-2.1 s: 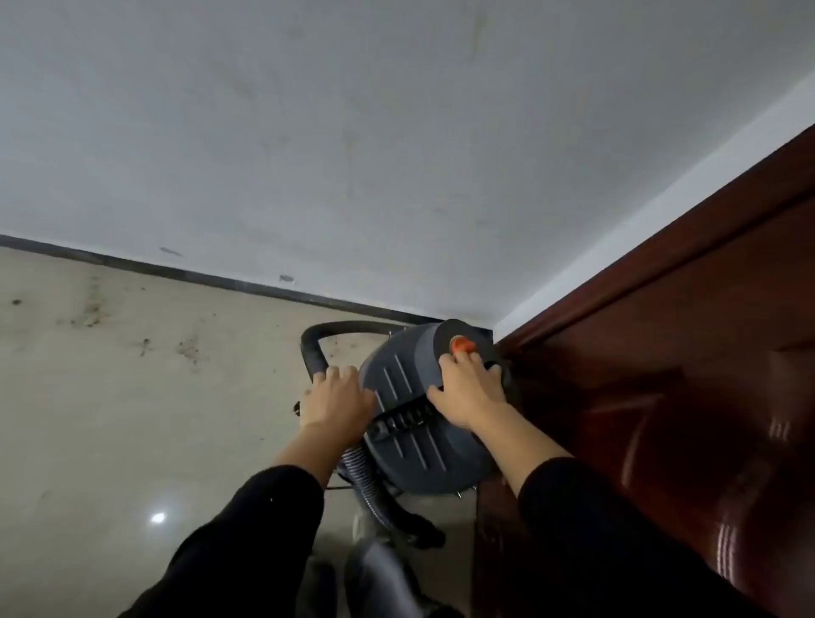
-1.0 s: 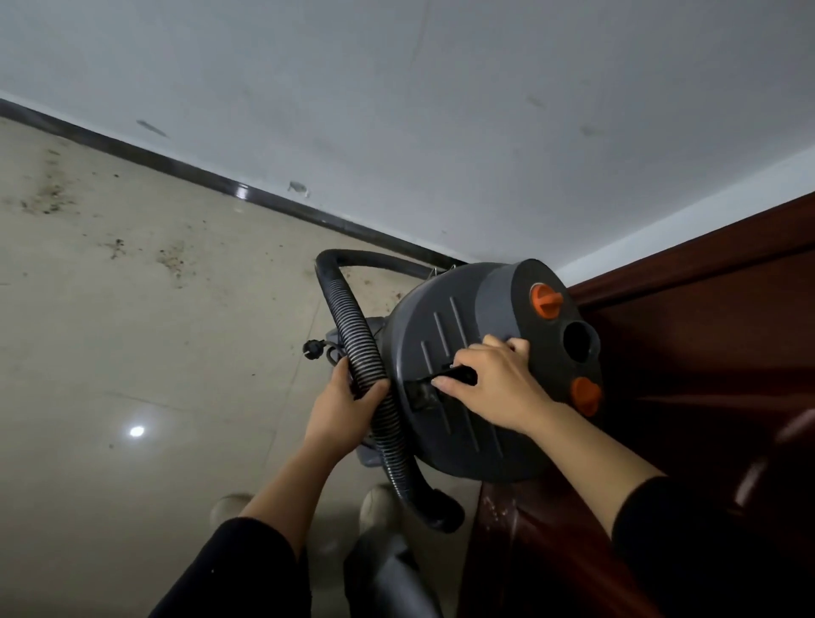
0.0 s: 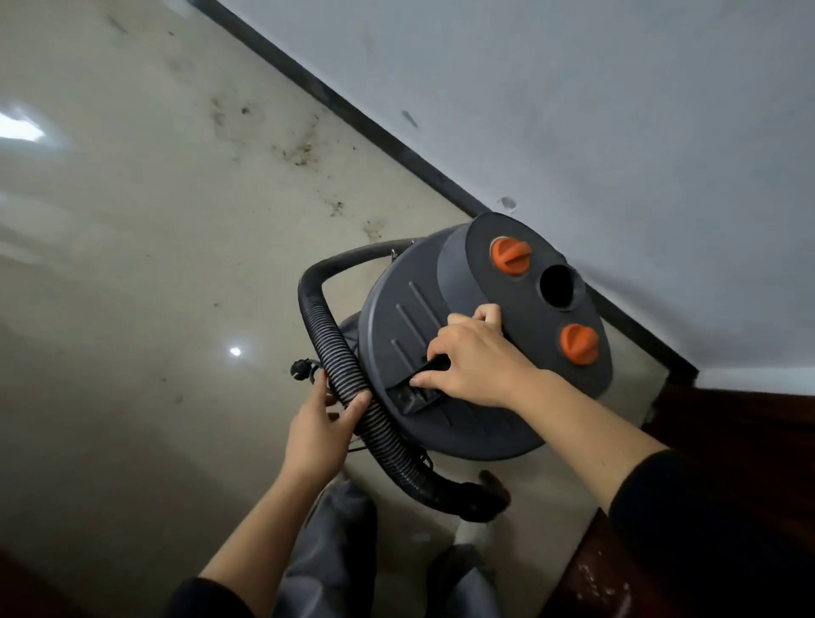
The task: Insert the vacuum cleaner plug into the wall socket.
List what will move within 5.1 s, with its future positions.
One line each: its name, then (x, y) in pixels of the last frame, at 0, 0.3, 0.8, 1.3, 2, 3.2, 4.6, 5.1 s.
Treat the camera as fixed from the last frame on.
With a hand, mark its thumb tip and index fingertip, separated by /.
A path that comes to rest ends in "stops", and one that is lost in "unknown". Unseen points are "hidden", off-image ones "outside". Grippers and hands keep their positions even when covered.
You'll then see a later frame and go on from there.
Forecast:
gray canister vacuum cleaner: (474, 334) (394, 262) (320, 193) (323, 202) (155, 203) outside outside outside
black ribbed vacuum hose: (350, 385) (281, 337) (261, 304) (276, 321) (220, 332) (30, 53) outside outside
left hand: (367, 390)/(341, 363) (316, 341)/(294, 301) (298, 315)/(275, 261) (301, 337)/(268, 271) (256, 333)/(192, 299) (73, 102)/(0, 53) outside outside
right hand: (403, 372)/(430, 365) (339, 312)/(364, 299) (304, 223)/(356, 204) (301, 201)/(329, 213) (149, 222)/(173, 167) outside outside outside

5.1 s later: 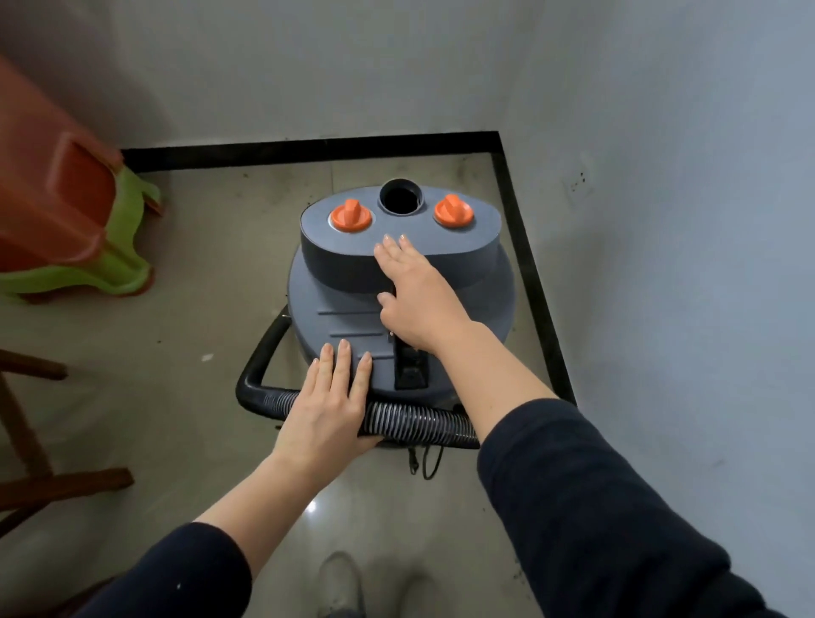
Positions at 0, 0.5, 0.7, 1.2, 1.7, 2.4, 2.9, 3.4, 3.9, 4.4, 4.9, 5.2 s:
gray canister vacuum cleaner: (401, 293) (403, 234) (401, 228) (384, 235) (313, 246) (284, 232) (283, 233) (283, 239) (295, 242) (259, 223) (231, 221) (231, 217)
black ribbed vacuum hose: (376, 418) (373, 326) (370, 317) (349, 334) (336, 348) (313, 335) (309, 323) (250, 344) (230, 354) (291, 314) (297, 256) (297, 256)
left hand: (364, 470)/(344, 381) (361, 369)/(346, 300) (358, 362)/(348, 293) (339, 382)/(330, 310) (318, 399)/(307, 337) (286, 388)/(289, 325) (285, 392)/(287, 327) (278, 316)/(293, 331) (274, 334)/(294, 331) (304, 309)/(311, 300) (219, 236)/(204, 182) (230, 238)/(181, 173)
right hand: (387, 293)/(380, 236) (382, 233)/(376, 176) (398, 202)/(425, 190) (361, 222)/(390, 223) (298, 238)/(325, 225) (295, 243)/(335, 254) (372, 297)/(363, 279) (277, 214)/(314, 226) (287, 241)/(315, 235) (285, 210)/(280, 185) (305, 219)/(299, 182) (315, 212)/(304, 173)

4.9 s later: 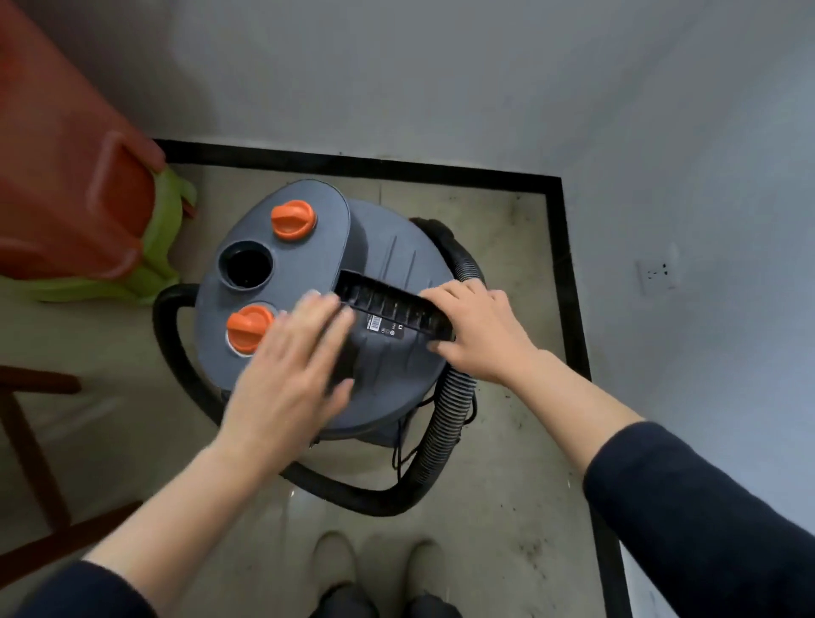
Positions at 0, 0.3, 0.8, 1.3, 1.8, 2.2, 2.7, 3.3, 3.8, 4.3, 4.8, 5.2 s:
gray canister vacuum cleaner: (329, 312) (328, 308) (348, 308) (344, 309) (353, 309) stops
black ribbed vacuum hose: (439, 440) (439, 440) (439, 440) (508, 351) (459, 327) (336, 275) (368, 288) (317, 324) stops
black power cord with plug: (405, 440) (405, 440) (405, 440) (405, 440) (405, 440) (405, 440) (405, 440) (500, 353) (738, 283) outside (739, 532) outside
left hand: (343, 368)/(335, 307) (348, 362)/(300, 278) (364, 364)/(329, 279) (452, 406)/(451, 355) (479, 359)/(462, 332) (366, 295)/(350, 301) (397, 323)/(368, 248) (426, 355)/(434, 310) (521, 388)/(512, 324) (704, 393)/(678, 386) (752, 599)/(755, 585) outside
right hand: (427, 341)/(420, 293) (434, 329)/(425, 280) (524, 319)/(527, 291) (489, 314)/(523, 328) (475, 238)/(492, 247) (386, 202)/(398, 202) (479, 252)/(474, 256) (500, 320)/(505, 333) (715, 240)/(730, 272) outside (752, 470)/(764, 496) outside

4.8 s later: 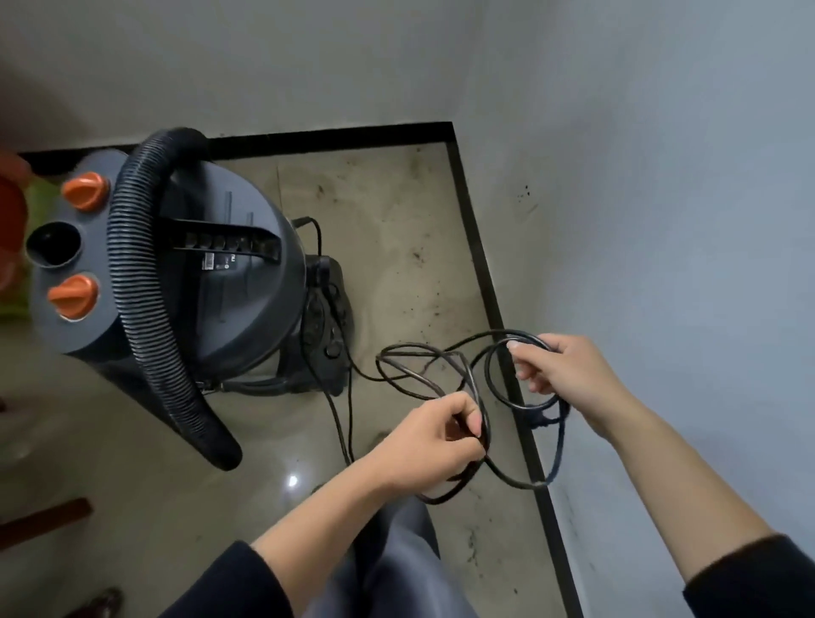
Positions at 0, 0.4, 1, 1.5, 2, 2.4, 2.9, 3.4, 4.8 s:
black power cord with plug: (471, 395) (558, 527) (447, 574) (518, 545) outside outside outside outside (396, 373)
left hand: (482, 448)/(478, 435) outside (338, 601)/(353, 581) (430, 543)/(426, 549) unknown
right hand: (509, 345)/(514, 364) (586, 453)/(584, 474) (621, 614)/outside outside outside outside outside outside (424, 259)/(438, 286)

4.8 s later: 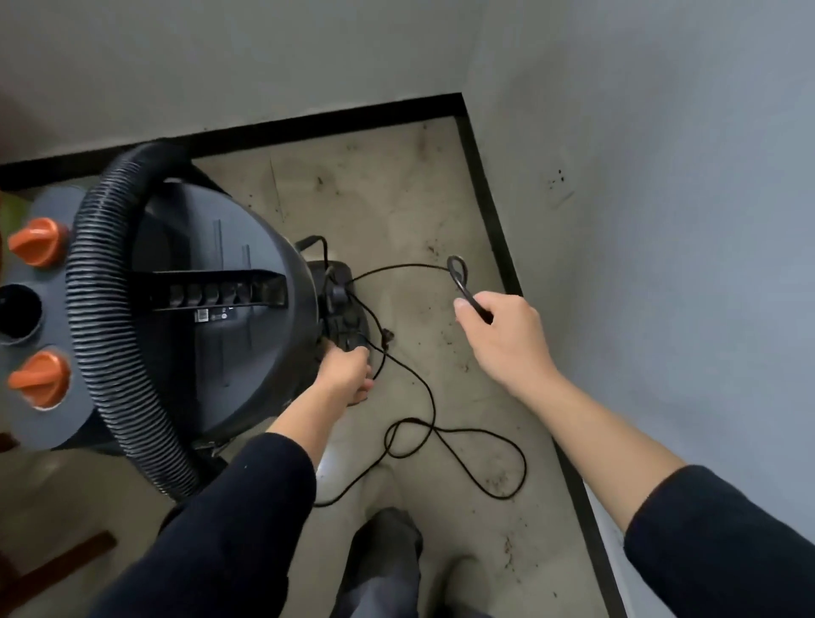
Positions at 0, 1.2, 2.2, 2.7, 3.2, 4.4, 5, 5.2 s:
black power cord with plug: (427, 408) (457, 564) (444, 388) (505, 212) (531, 161) (537, 182) stops
left hand: (361, 354)/(344, 345) outside (435, 410)/(424, 430) (490, 251)/(465, 270) (524, 189)/(525, 202) (523, 177)/(529, 184) stops
right hand: (462, 296)/(485, 333) (582, 393)/(578, 412) (484, 389)/(467, 385) (497, 187)/(496, 185) (517, 169)/(515, 170) (575, 211)/(558, 190) stops

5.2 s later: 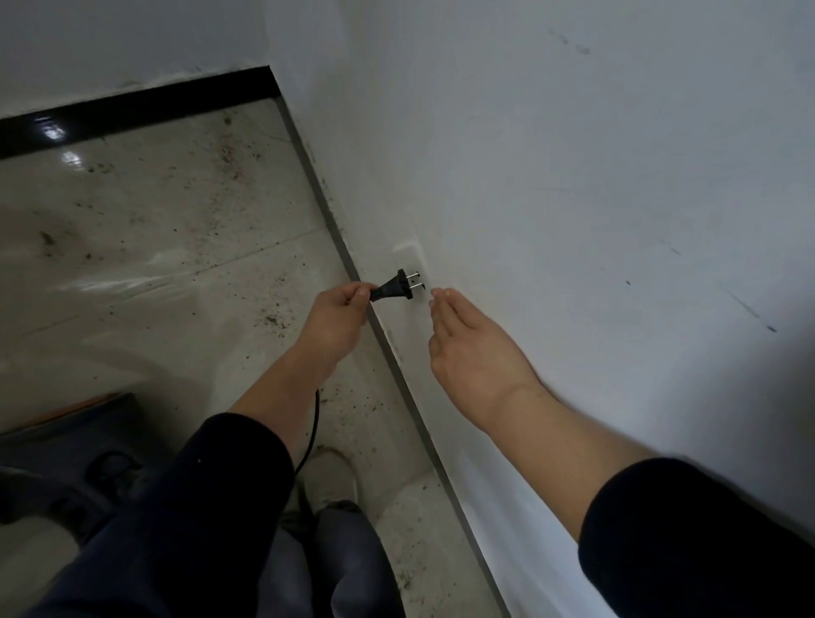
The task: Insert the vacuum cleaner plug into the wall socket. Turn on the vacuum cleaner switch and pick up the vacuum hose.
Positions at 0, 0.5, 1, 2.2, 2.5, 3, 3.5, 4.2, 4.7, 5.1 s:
gray canister vacuum cleaner: (76, 465) (76, 465) (76, 465) (76, 465) (76, 465) (76, 465) outside outside outside outside
black power cord with plug: (390, 288) (393, 288) (387, 281) outside stops
left hand: (360, 284)/(380, 286) (371, 282)/(393, 294) (365, 283)/(377, 306) (277, 351)/(279, 337) outside unknown
right hand: (440, 358)/(418, 315) (433, 360)/(411, 313) (421, 362)/(404, 323) (387, 387)/(379, 359) (76, 605)/(78, 522) unknown

